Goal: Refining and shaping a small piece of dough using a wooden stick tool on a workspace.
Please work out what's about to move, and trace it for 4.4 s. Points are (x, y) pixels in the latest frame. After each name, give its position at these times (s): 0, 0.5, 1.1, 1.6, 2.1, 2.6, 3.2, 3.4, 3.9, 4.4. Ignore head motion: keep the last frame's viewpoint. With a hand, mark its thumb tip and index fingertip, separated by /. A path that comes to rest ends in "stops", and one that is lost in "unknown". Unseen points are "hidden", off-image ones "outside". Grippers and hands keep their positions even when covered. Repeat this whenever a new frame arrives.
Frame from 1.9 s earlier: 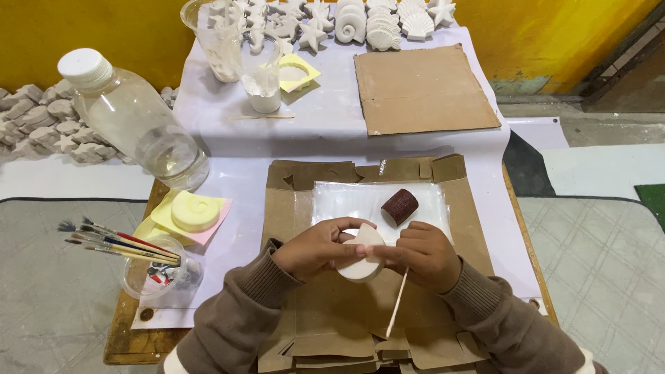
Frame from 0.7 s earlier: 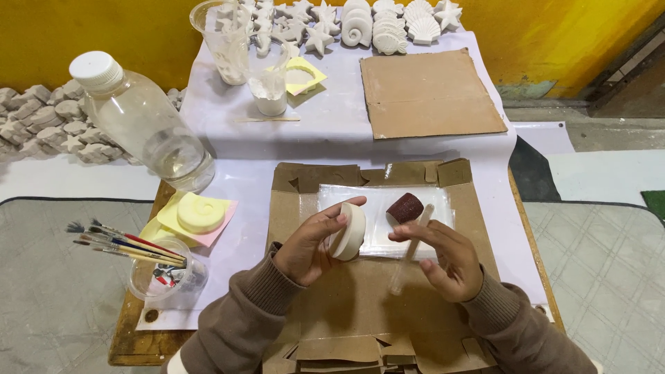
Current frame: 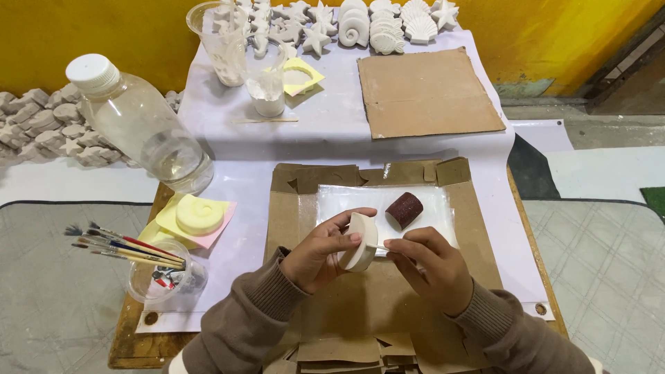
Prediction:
white shell-shaped plaster piece: (359, 242) (359, 240) (359, 240) (359, 241) (359, 241) (362, 241) (364, 243) (364, 245) (366, 249) (368, 254)
flat wooden stick: (382, 250) (376, 258) (372, 265) (382, 248) (377, 257) (375, 261) (377, 261) (387, 252) (378, 269) (392, 254)
left hand: (360, 238)/(374, 212) (360, 235)/(371, 211) (360, 235)/(372, 210) (360, 234)/(372, 210) (360, 235)/(373, 209) (363, 237)/(375, 211) (364, 241)/(376, 210) (365, 244)/(377, 211) (364, 249)/(379, 213) (368, 255)/(384, 216)
right hand: (393, 255)/(390, 241) (387, 261)/(383, 249) (386, 267)/(380, 256) (395, 253)/(392, 242) (389, 260)/(385, 249) (384, 265)/(383, 254) (385, 267)/(385, 255) (393, 258)/(394, 247) (389, 274)/(388, 263) (397, 260)/(398, 248)

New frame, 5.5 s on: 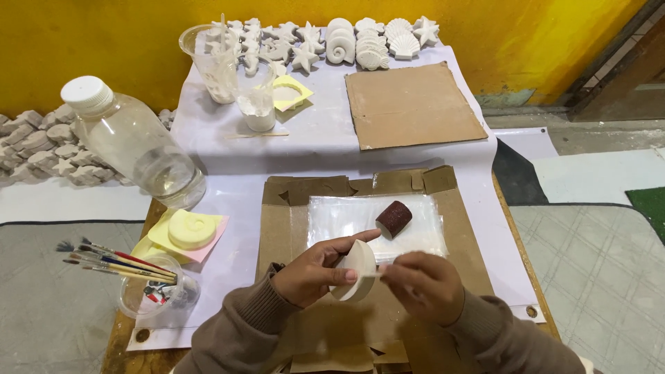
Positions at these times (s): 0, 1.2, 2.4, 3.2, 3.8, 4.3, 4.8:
white shell-shaped plaster piece: (356, 271) (355, 259) (351, 255) (350, 253) (348, 250) stops
flat wooden stick: (380, 272) (366, 282) (366, 274) (366, 269) (361, 271) (364, 267) (385, 259)
left hand: (356, 277)/(378, 235) (353, 263)/(371, 224) (350, 243)/(351, 230) (347, 236)/(349, 230) (342, 232)/(345, 228) (340, 230)/(343, 226) (342, 236)/(327, 226)
right hand: (384, 275)/(383, 267) (375, 284)/(374, 275) (375, 280)/(375, 267) (370, 277)/(373, 266) (367, 279)/(369, 268) (372, 273)/(372, 260) (388, 267)/(385, 260)

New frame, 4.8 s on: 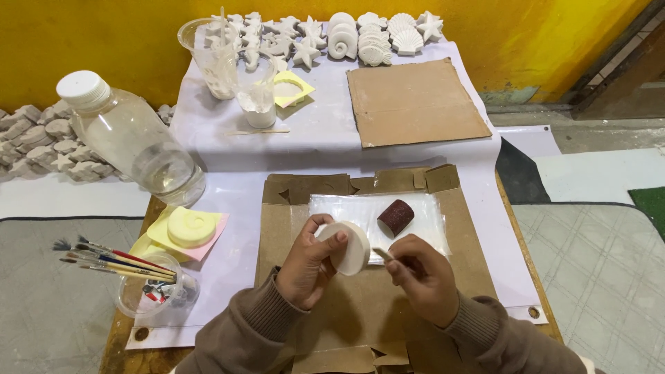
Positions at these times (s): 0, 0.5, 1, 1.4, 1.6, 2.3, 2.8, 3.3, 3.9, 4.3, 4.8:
flat wooden stick: (388, 258) (395, 241) (370, 265) (367, 261) (359, 264) (360, 258) (369, 251) (368, 253) (360, 265) (362, 265) (370, 256)
left hand: (343, 234)/(328, 223) (332, 224)/(329, 221) (344, 231)/(340, 235) (340, 227)/(346, 223) (340, 228)/(344, 225) (343, 233)/(341, 227) (344, 233)/(348, 223) stops
right hand: (390, 266)/(387, 259) (401, 251)/(396, 241) (378, 270)/(375, 259) (375, 269)/(373, 255) (372, 273)/(368, 260) (372, 266)/(368, 254) (381, 259)/(376, 246) (379, 261)/(376, 249) (373, 273)/(368, 260) (372, 271)/(368, 259) (381, 263)/(378, 252)

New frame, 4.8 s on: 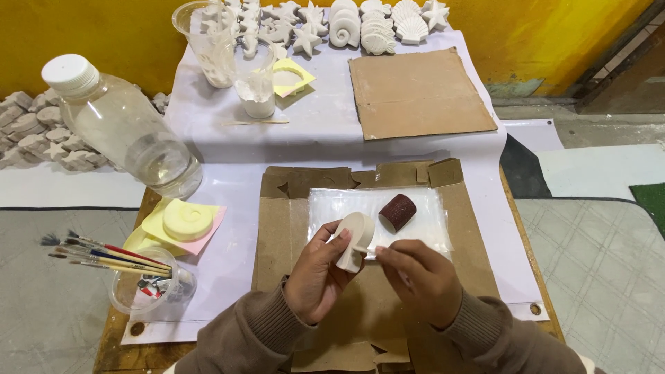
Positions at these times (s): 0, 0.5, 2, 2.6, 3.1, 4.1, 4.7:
flat wooden stick: (372, 252) (373, 252) (383, 247) (384, 247) (375, 257) (367, 261) (361, 274)
right hand: (383, 260)/(381, 249) (382, 259)/(381, 247) (392, 253)/(390, 242) (394, 253)/(392, 242) (383, 265)/(384, 253) (379, 268)/(375, 257) (374, 280)/(371, 265)

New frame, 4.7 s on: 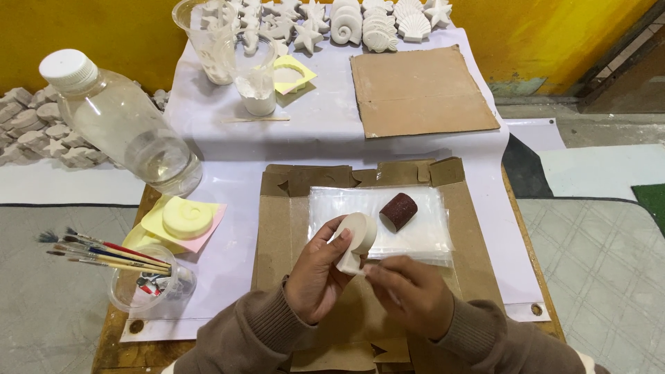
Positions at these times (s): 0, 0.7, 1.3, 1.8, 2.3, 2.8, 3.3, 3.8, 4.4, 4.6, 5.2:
white shell-shaped plaster piece: (356, 240) (355, 240) (346, 240) (348, 240) (345, 237) (329, 223) (334, 227) stops
flat wooden stick: (361, 272) (359, 284) (376, 259) (364, 262) (367, 259) (403, 242) (384, 238) stops
left hand: (348, 231)/(350, 217) (348, 231)/(347, 219) (342, 227)/(343, 218) (344, 228)/(344, 218) (341, 227)/(341, 215) (333, 221)/(331, 200) (343, 233)/(330, 200) (345, 237)/(331, 203) stops
right hand: (373, 279)/(370, 263) (371, 286)/(365, 276) (385, 265)/(384, 254) (374, 271)/(372, 258) (376, 264)/(376, 254) (396, 244)/(396, 233) (398, 244)/(391, 234) stops

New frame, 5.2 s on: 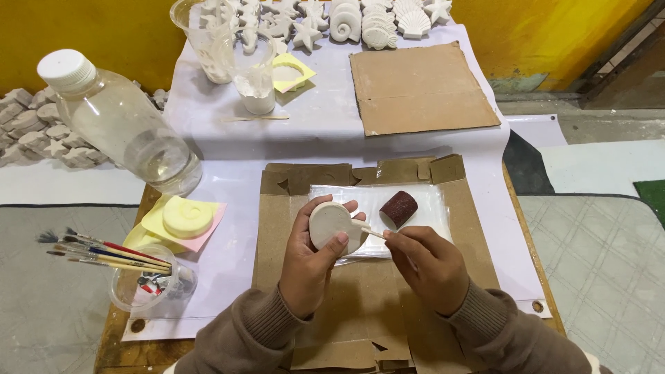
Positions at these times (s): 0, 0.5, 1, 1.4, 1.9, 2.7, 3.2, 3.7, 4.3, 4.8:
flat wooden stick: (379, 236) (377, 237) (375, 241) (379, 235) (377, 238) (374, 240) (373, 241) (380, 235) (382, 234) (366, 255)
right hand: (394, 243)/(388, 231) (391, 247)/(387, 233) (388, 249)/(383, 237) (393, 245)/(389, 230) (390, 248)/(387, 234) (387, 247)/(382, 236) (384, 250)/(380, 236) (395, 243)/(391, 231) (396, 244)/(392, 231) (376, 262)/(374, 246)

